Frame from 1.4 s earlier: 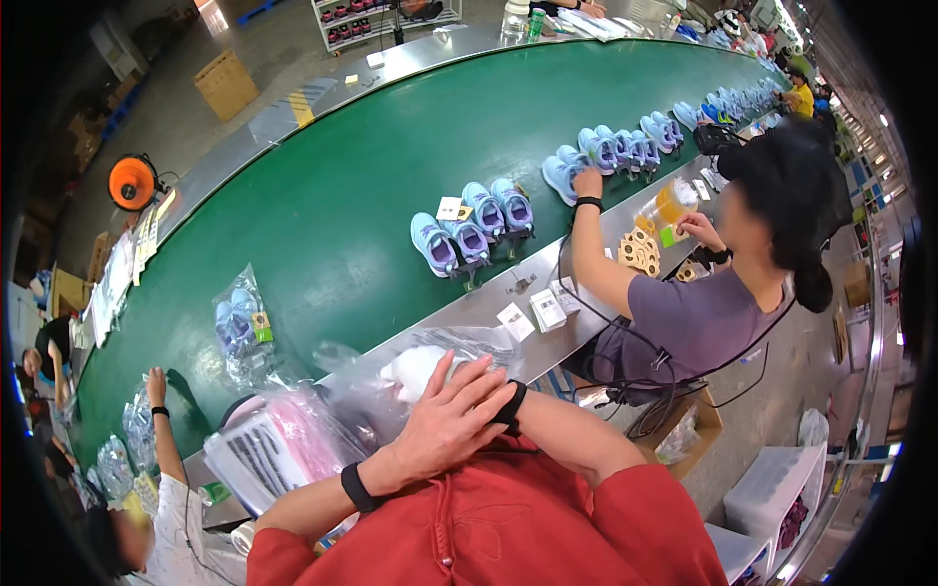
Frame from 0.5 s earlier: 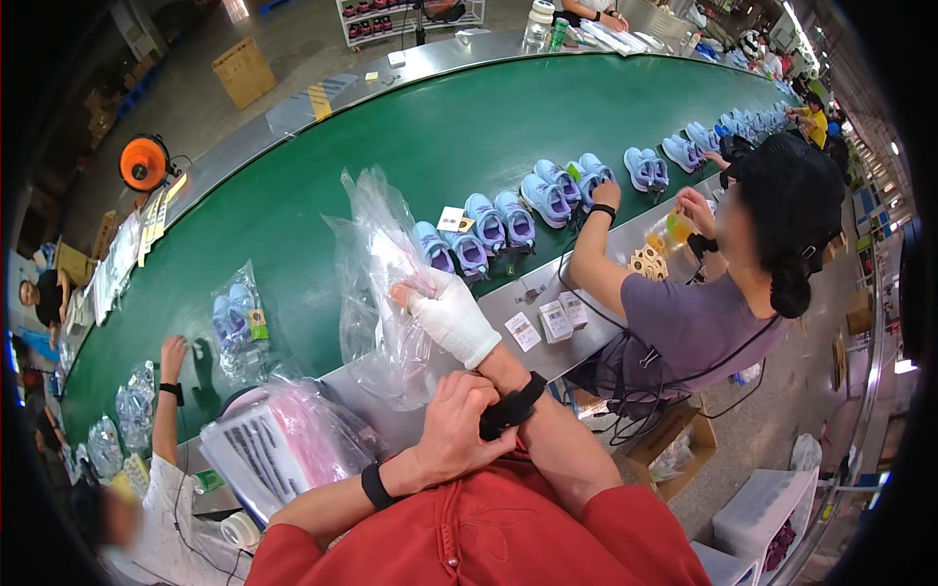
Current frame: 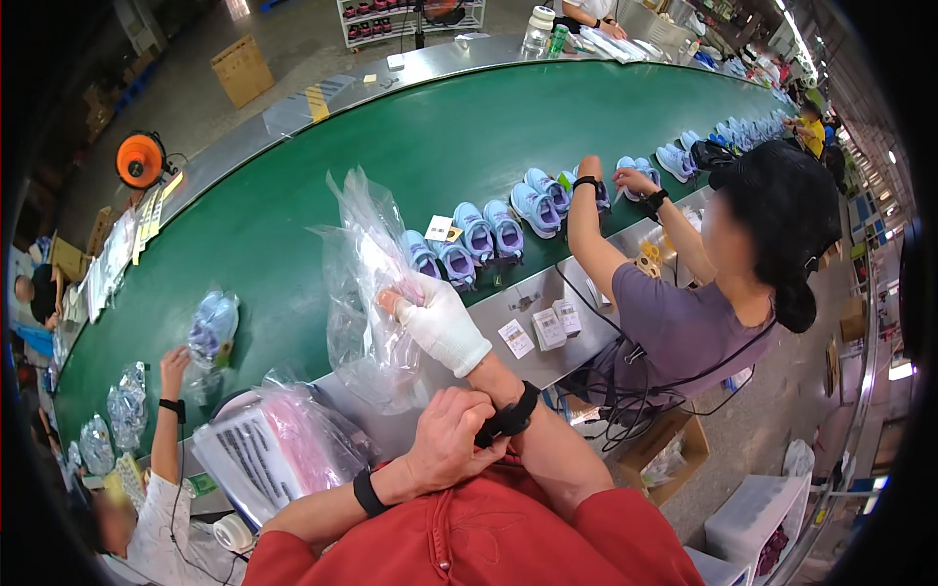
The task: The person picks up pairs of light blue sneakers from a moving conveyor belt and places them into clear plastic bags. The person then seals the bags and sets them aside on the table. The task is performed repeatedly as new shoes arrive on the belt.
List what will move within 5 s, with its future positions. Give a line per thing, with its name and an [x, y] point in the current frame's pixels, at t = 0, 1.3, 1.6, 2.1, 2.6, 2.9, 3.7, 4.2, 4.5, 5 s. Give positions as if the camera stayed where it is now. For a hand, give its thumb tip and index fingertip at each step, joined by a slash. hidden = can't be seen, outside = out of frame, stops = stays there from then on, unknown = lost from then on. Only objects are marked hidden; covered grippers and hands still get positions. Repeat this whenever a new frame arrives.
pair of light blue sneakers: [440, 258] [440, 258] [440, 258] [440, 258] [390, 278] [380, 265] [393, 316] [426, 339] [363, 346] [349, 323]
clear plastic bag: [374, 293] [389, 325] [399, 313] [302, 344] [304, 331] [312, 340] [368, 303] [416, 329] [354, 326] [343, 318]
left hand: [498, 432]/[493, 411] [341, 310]/[334, 306] [383, 327]/[388, 304] [244, 347]/[245, 337] [251, 330]/[252, 326] [260, 329]/[261, 322] [343, 296]/[339, 283] [399, 355]/[411, 336] [338, 312]/[333, 296] [331, 336]/[328, 325]
right hand: [385, 297]/[384, 292] [407, 305]/[401, 287] [388, 355]/[387, 343] [356, 365]/[350, 354] [390, 334]/[397, 317] [393, 293]/[401, 297] [388, 365]/[389, 358] [384, 367]/[377, 363] [347, 372]/[349, 367] [326, 336]/[322, 327]

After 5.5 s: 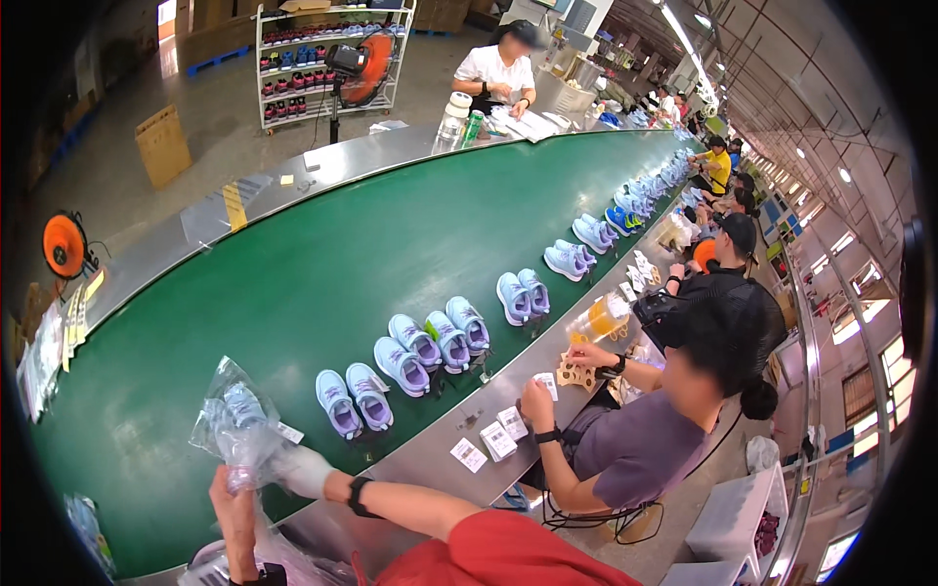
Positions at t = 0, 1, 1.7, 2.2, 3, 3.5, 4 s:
pair of light blue sneakers: [245, 418] [218, 453] stops
pair of light blue sneakers: [355, 400] [355, 400] [328, 413] [335, 401] [362, 482] [375, 537] [376, 505]
clear plastic bag: [242, 418] [216, 447] stops
clear plastic bag: [271, 527] [324, 448] [252, 488] [278, 487] [325, 440] [347, 478] [358, 483]
left hand: [246, 477]/[245, 473] [369, 512]/[364, 494] [203, 487]/[201, 482] [231, 490]/[228, 480] [304, 436]/[300, 422] [328, 462]/[332, 448] [435, 538]/[440, 523]
right hand: [274, 470]/[263, 459] [325, 483]/[321, 470] [329, 445]/[335, 422] [344, 415]/[346, 422] [383, 531]/[383, 513] [383, 583]/[377, 570] [335, 495]/[327, 475]

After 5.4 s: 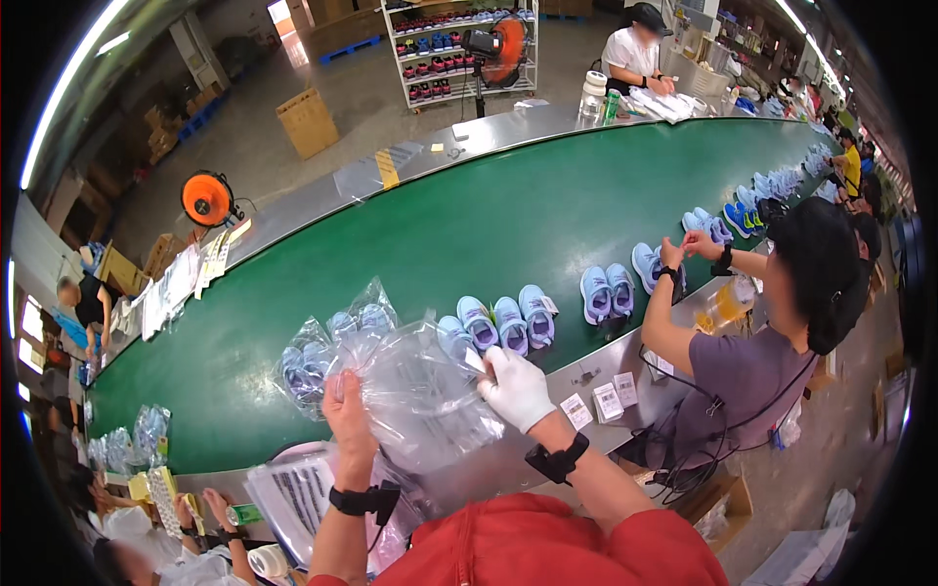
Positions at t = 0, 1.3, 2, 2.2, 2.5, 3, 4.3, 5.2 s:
pair of light blue sneakers: [467, 331] [460, 336] [486, 366] [479, 385] [487, 398] [496, 405] [442, 324] [442, 324]
clear plastic bag: [422, 396] [399, 388] [436, 425] [442, 396] [467, 377] [496, 397] [450, 321] [450, 321]
clear plastic bag: hidden hidden hidden hidden hidden hidden [446, 411] [553, 362]
left hand: [347, 374]/[356, 380] [350, 375]/[354, 388] [384, 363]/[388, 373] [429, 378]/[427, 387] [454, 335]/[457, 338] [514, 459]/[518, 454] [427, 370]/[431, 370] [545, 434]/[548, 424]
right hand: [481, 378]/[490, 367] [451, 384]/[455, 361] [530, 355]/[509, 361] [482, 416]/[496, 404] [493, 451]/[499, 439] [471, 395]/[452, 382] [458, 404]/[455, 407] [520, 391]/[515, 384]

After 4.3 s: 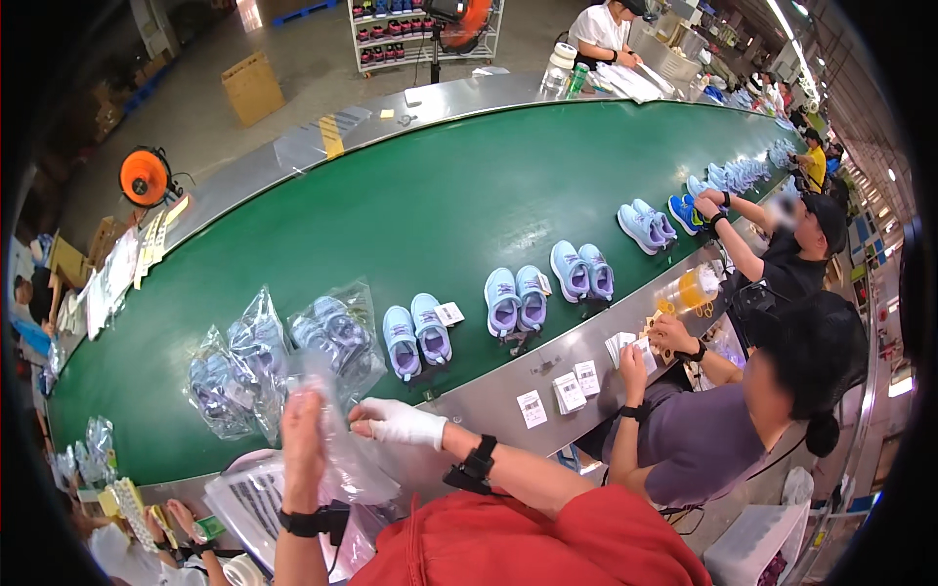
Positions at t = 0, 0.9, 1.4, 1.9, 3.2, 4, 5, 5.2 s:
pair of light blue sneakers: [416, 335] [416, 335] [416, 335] [414, 339] [468, 368] [389, 336] stops
clear plastic bag: [340, 437] [464, 394] [315, 429] [352, 418] [474, 379] [407, 337] stops
clear plastic bag: hidden hidden hidden hidden hidden [411, 427] [499, 423] [489, 416]
left hand: [316, 395]/[321, 394] [436, 474]/[439, 464] [241, 423]/[253, 432] [301, 415]/[307, 422] [470, 426]/[469, 417] [380, 393]/[386, 403] [535, 486]/[529, 491] [497, 466]/[496, 468]
right hand: [352, 428]/[354, 426] [420, 411]/[416, 401] [402, 396]/[405, 374] [412, 381]/[419, 365] [471, 398]/[473, 380] [440, 425]/[436, 422] [446, 378]/[433, 368] [449, 396]/[444, 378]

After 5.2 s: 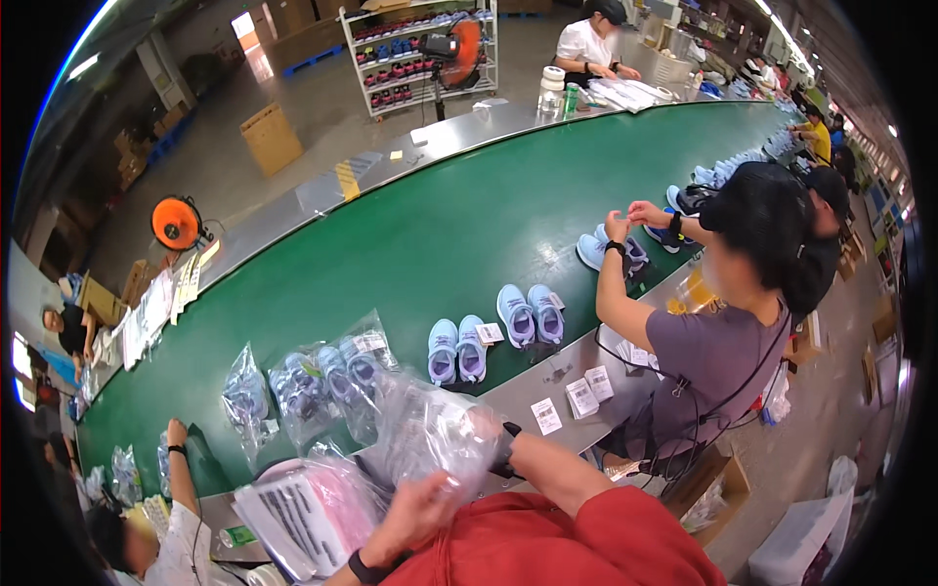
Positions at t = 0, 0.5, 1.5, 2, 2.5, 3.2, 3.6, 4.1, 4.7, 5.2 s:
pair of light blue sneakers: [457, 350] [452, 341] [435, 394] [472, 394] [408, 376] [354, 352] stops
pair of light blue sneakers: [531, 315] [531, 315] [531, 315] [531, 315] [531, 315] [531, 315] [531, 315] [531, 315] [475, 331] [475, 330]
clear plastic bag: [432, 432] [382, 402] [384, 368] [475, 368] [413, 353] [364, 339] stops
clear plastic bag: hidden hidden hidden hidden hidden [406, 385] [411, 381] [440, 369] [388, 412] [406, 408]
left hand: [447, 479]/[448, 482] [335, 397]/[337, 413] [374, 373]/[373, 364] [485, 415]/[483, 411] [434, 416]/[427, 404] [393, 383]/[389, 363] [382, 382]/[378, 365] [419, 441]/[421, 438] [336, 397]/[340, 412] [359, 386]/[362, 398]
right hand: [421, 418]/[419, 402] [436, 386]/[442, 361] [452, 402]/[450, 387] [445, 429]/[441, 408] [413, 387]/[412, 372] [411, 403]/[407, 404] [445, 398]/[451, 388] [425, 376]/[422, 363] [466, 371]/[478, 358] [471, 353]/[477, 353]

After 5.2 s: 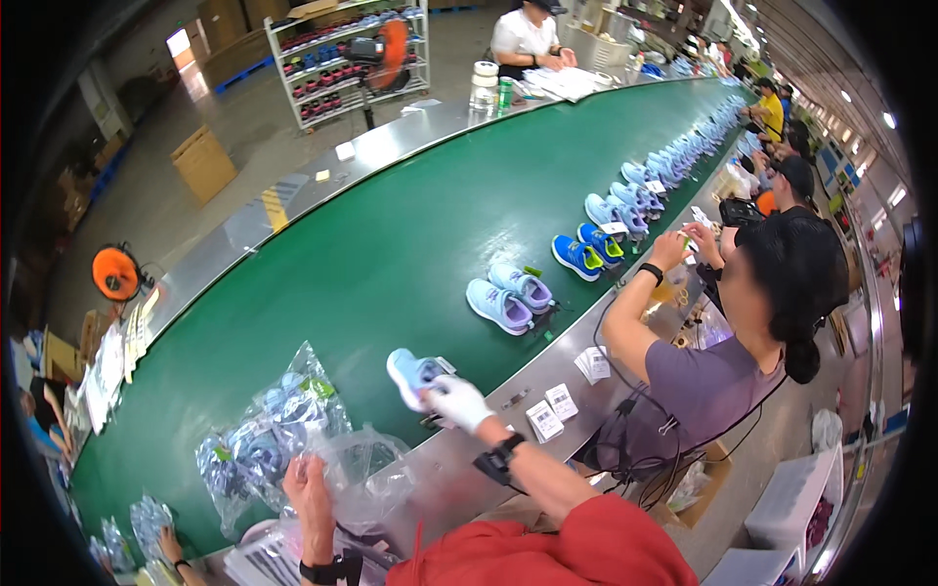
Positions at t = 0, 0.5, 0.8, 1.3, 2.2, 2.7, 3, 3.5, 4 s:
pair of light blue sneakers: [419, 379] [403, 493] [396, 527] [388, 447] [346, 411] stops
clear plastic bag: [363, 476] [375, 494] [368, 474] [413, 476] [353, 420] stops
clear plastic bag: hidden hidden hidden hidden [382, 504] [409, 492] [362, 485] [409, 456] [377, 403]
left hand: [314, 457]/[320, 466] [368, 452]/[372, 456] [374, 416]/[377, 423] [454, 521]/[453, 516] [362, 446]/[368, 441] [366, 444]/[376, 436] [309, 459]/[326, 455] [456, 492]/[459, 482] [335, 469]/[332, 451]
right hand: [420, 398]/[426, 394] [413, 492]/[426, 471] [413, 531]/[403, 517] [382, 454]/[385, 430] [385, 476]/[387, 480] [399, 474]/[396, 457] [431, 443]/[437, 437] [396, 469]/[384, 462] [370, 434]/[369, 398]

